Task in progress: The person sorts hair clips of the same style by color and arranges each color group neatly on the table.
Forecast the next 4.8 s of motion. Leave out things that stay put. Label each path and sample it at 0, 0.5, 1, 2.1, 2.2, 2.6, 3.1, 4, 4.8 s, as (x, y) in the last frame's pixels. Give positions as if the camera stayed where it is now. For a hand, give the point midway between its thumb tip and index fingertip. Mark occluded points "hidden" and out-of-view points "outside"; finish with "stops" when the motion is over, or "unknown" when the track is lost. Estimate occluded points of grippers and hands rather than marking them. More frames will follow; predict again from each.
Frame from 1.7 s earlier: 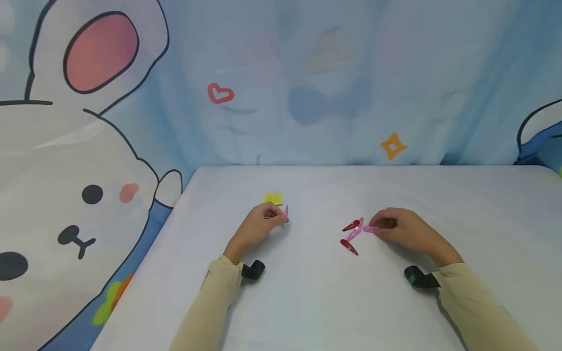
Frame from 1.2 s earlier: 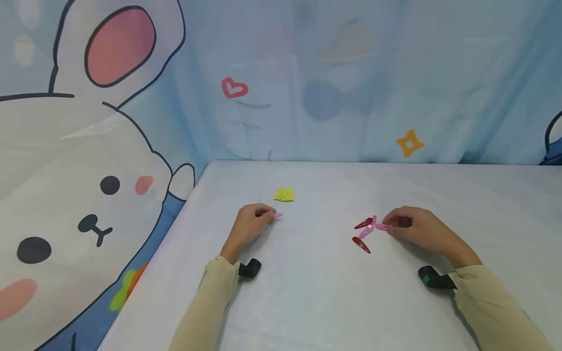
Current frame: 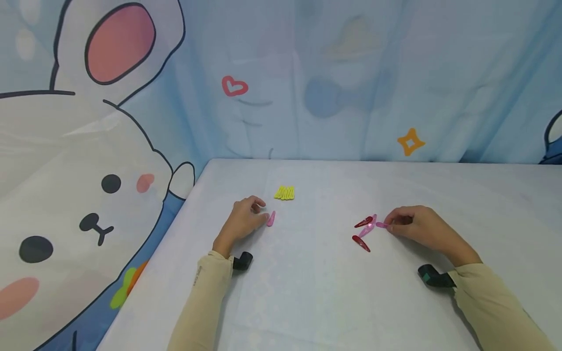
pink hair clip: (381, 225) (386, 219) (389, 215) (311, 207) (304, 209) (282, 215) (275, 218) stops
right hand: (398, 226) (400, 216) (402, 210) (327, 205) (320, 207) (299, 211) (292, 215) (295, 216) (306, 206)

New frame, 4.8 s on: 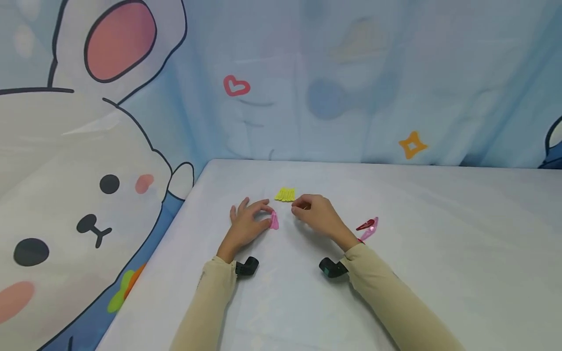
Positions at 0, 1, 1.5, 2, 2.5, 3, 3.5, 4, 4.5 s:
pink hair clip: (368, 234) (368, 234) (364, 237) (365, 236) (362, 234) (362, 220) (348, 215) (310, 214) (281, 220)
right hand: (308, 208) (380, 225) (378, 233) (380, 235) (380, 236) (378, 219) (362, 214) (326, 212) (300, 215)

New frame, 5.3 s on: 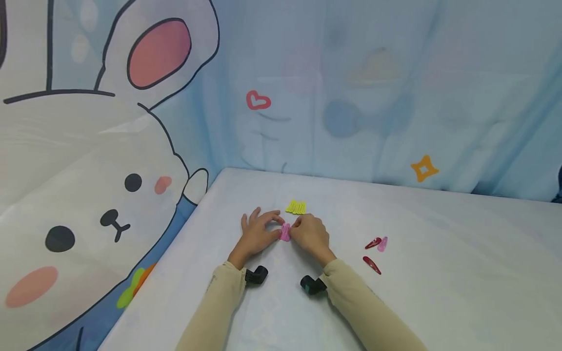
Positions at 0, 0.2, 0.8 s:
right hand: (308, 230) (310, 231) (343, 214)

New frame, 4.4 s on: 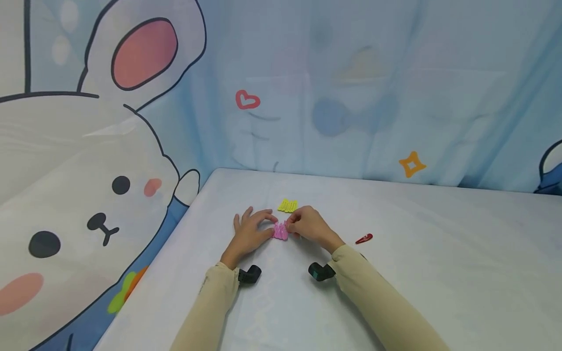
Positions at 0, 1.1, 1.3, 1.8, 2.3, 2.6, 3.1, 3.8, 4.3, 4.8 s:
red hair clip: (362, 260) (362, 260) (362, 260) (362, 260) (362, 260) (362, 260) (363, 261) (361, 254) (322, 241) (294, 250)
left hand: (290, 226) (291, 225) (291, 224) (290, 220) (333, 225) (369, 252) (377, 261) (371, 256) (335, 243) (310, 250)
right hand: (303, 226) (305, 226) (305, 226) (318, 217) (375, 224) (381, 235) (380, 238) stops

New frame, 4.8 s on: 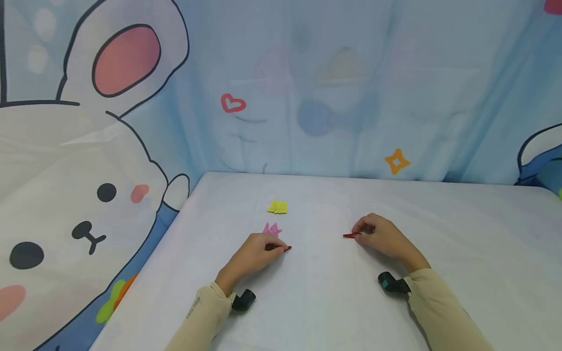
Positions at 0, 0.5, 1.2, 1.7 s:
red hair clip: (284, 250) (264, 253) stops
red hair clip: (351, 236) (350, 233) (342, 226) (299, 231)
left hand: (301, 249) (279, 252) (277, 251) (275, 247)
right hand: (367, 234) (369, 234) (354, 226) (314, 230)

